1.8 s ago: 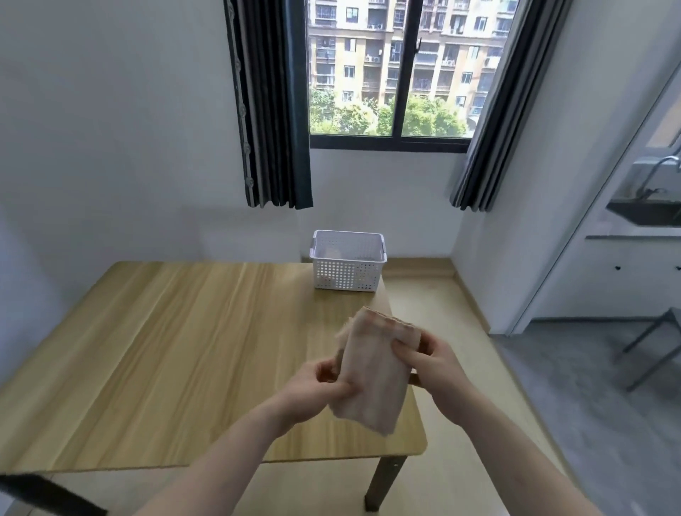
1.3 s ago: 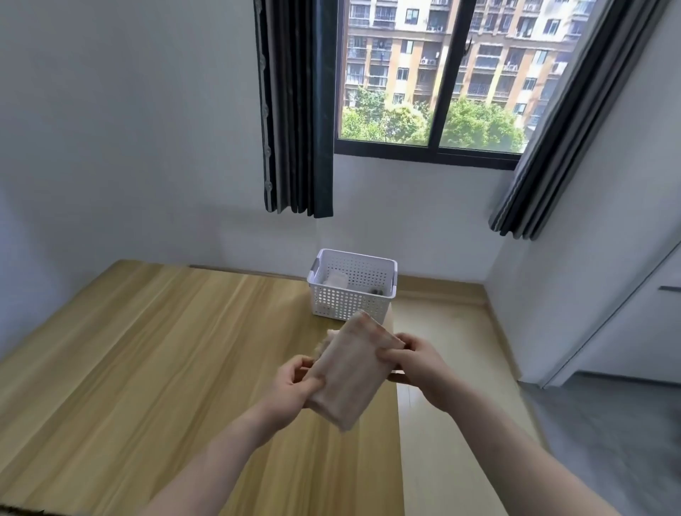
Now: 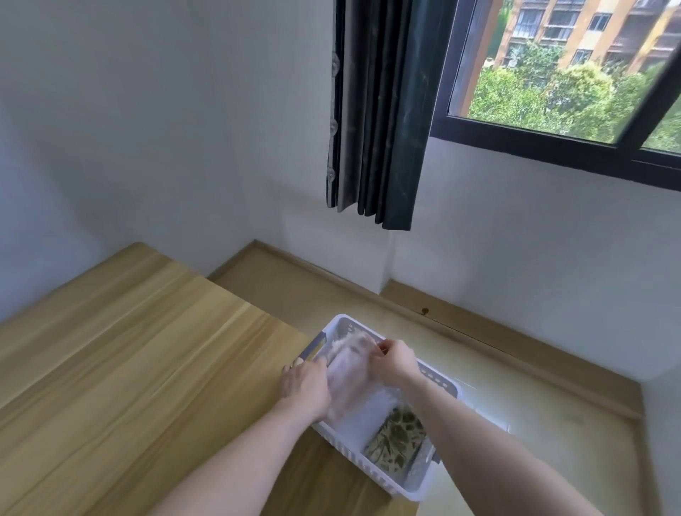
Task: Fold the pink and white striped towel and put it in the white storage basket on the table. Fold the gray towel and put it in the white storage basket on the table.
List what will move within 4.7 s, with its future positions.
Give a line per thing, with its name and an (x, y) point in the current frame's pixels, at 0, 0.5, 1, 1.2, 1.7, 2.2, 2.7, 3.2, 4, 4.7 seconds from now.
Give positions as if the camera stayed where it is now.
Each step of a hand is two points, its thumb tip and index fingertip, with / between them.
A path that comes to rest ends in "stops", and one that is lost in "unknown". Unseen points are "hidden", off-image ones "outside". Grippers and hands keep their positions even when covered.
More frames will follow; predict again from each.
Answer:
pink and white striped towel: (349, 372) (332, 361) (332, 362) (329, 374) (329, 374) hidden hidden hidden hidden hidden
left hand: (324, 378)/(323, 363) (314, 400)/(322, 389) (308, 389)/(317, 385) (276, 393)/(302, 378) outside unknown
right hand: (375, 349)/(373, 363) (356, 363)/(353, 360) (348, 372)/(342, 353) (342, 373)/(336, 353) outside unknown

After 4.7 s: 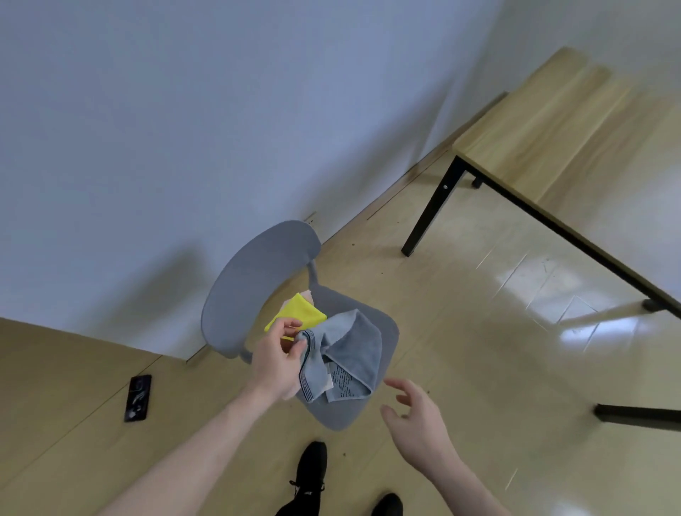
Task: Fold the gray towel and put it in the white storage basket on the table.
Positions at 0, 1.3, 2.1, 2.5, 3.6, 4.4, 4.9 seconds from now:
gray towel: (340, 354) (380, 433) (367, 364) (418, 264) (341, 384) (345, 337) (343, 327)
left hand: (301, 342)/(301, 332) (345, 348)/(285, 392) (257, 237)/(246, 242) (304, 119)/(290, 127) (293, 465)/(276, 460) (315, 285)/(314, 288) (310, 285)/(309, 287)
right hand: (385, 408)/(382, 381) (430, 500)/(484, 490) (574, 338)/(535, 349) outside/(650, 223) (437, 461)/(433, 478) (399, 298)/(393, 295) (376, 304)/(372, 315)

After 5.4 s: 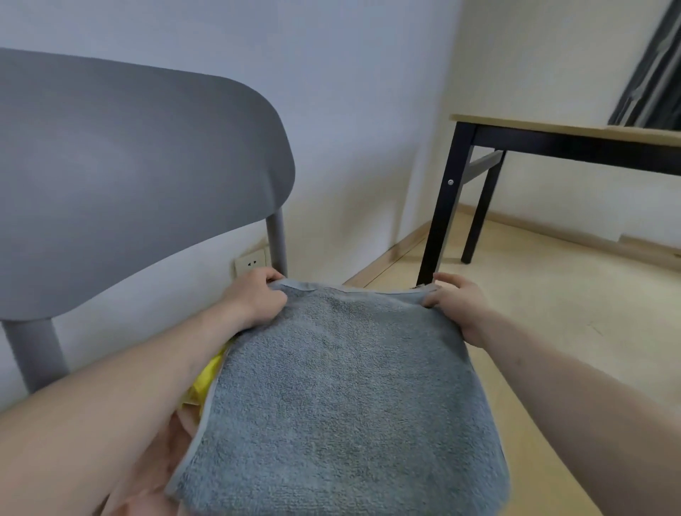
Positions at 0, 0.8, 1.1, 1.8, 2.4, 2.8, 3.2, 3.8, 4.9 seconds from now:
gray towel: (346, 399) (361, 400) (375, 452) (404, 453) (371, 443) (388, 441) (379, 447) (452, 477) (444, 476)
left hand: (278, 296)/(289, 286) (279, 281)/(293, 266) (241, 403)/(287, 402) (321, 438)/(280, 402) (222, 437)/(201, 460) (284, 414)/(280, 384) (251, 426)/(241, 361) outside/(404, 466) outside/(401, 476)
right hand: (424, 308)/(430, 279) (483, 315)/(486, 279) (516, 407)/(528, 421) outside/(511, 492) (477, 465)/(505, 428) (492, 459)/(491, 456) (490, 477)/(484, 465) (575, 398)/(564, 333) (486, 447)/(485, 405)

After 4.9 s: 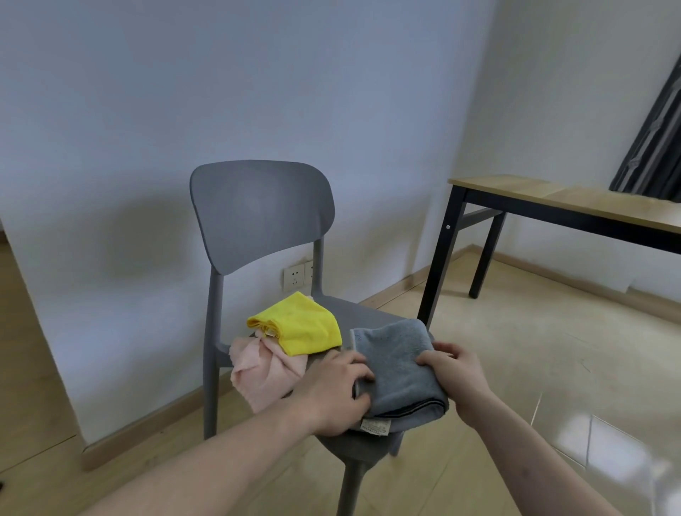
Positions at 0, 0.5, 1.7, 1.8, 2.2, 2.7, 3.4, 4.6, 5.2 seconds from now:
gray towel: (396, 372) (361, 377) (357, 377) (350, 373) (360, 385) (374, 389) (491, 258) outside outside
left hand: (370, 392)/(375, 372) (336, 367)/(339, 354) (341, 346)/(331, 358) (337, 351)/(327, 352) (341, 348)/(315, 337) (373, 342)/(363, 345) (483, 214)/(427, 266) outside outside
right hand: (417, 360)/(424, 347) (372, 370)/(360, 342) (362, 377)/(367, 343) (351, 391)/(360, 352) (367, 390)/(383, 360) (368, 367)/(377, 362) (495, 245)/(490, 250) outside outside

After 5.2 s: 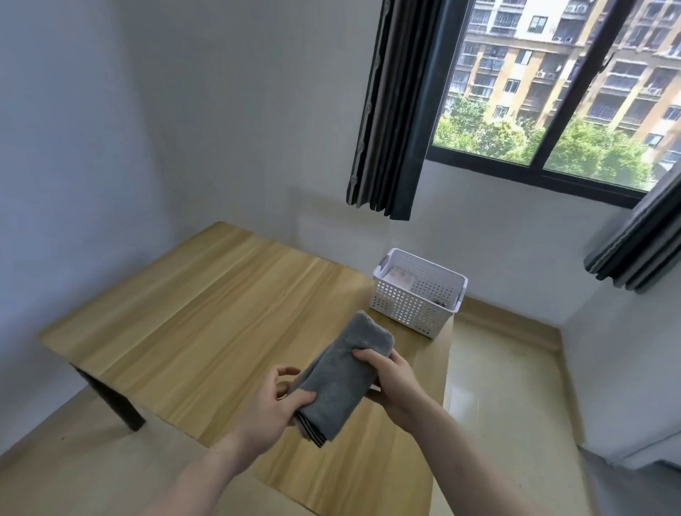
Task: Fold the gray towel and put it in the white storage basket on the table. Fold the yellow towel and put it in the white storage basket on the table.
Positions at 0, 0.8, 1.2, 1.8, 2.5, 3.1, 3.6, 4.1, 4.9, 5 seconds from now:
gray towel: (340, 378) (428, 279) (425, 263) (438, 295) (442, 293) hidden hidden hidden hidden hidden
left hand: (315, 392)/(304, 376) (410, 281)/(406, 279) (424, 267)/(406, 261) (427, 304)/(420, 299) (432, 292)/(430, 291) (323, 491)/(313, 475) outside outside outside outside
right hand: (353, 351)/(356, 343) (438, 265)/(441, 269) (428, 255)/(431, 256) (444, 282)/(444, 284) (444, 282)/(439, 287) (332, 427)/(314, 418) outside outside outside outside

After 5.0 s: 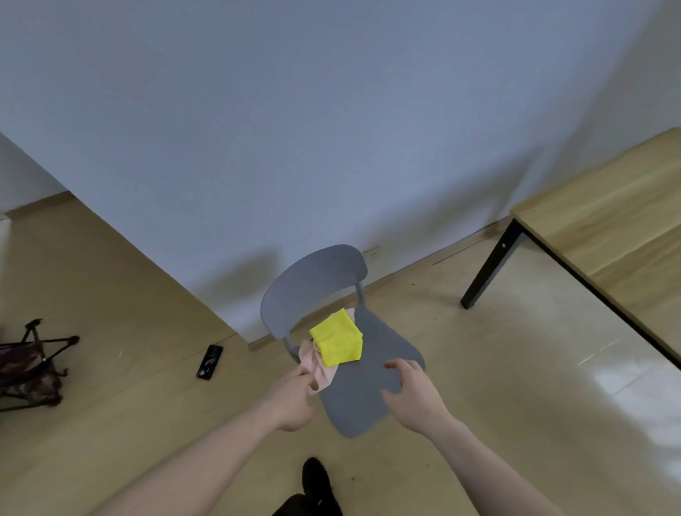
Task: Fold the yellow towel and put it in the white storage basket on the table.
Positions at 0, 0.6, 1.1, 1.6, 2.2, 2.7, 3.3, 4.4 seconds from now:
yellow towel: (337, 338) (337, 338) (346, 333) (356, 346) (361, 334) (356, 353) (348, 380) (356, 370)
left hand: (310, 402)/(317, 384) (336, 369)/(341, 353) (343, 354)/(345, 350) (344, 347)/(347, 346) (341, 312)/(343, 314) (318, 315)/(322, 320) (294, 352)/(296, 356) (313, 342)/(316, 346)
right hand: (384, 387)/(386, 363) (375, 375)/(382, 357) (356, 365)/(362, 349) (373, 356)/(367, 356) (396, 335)/(392, 331) (379, 361)/(387, 367) (382, 407)/(382, 410) (397, 377)/(403, 373)

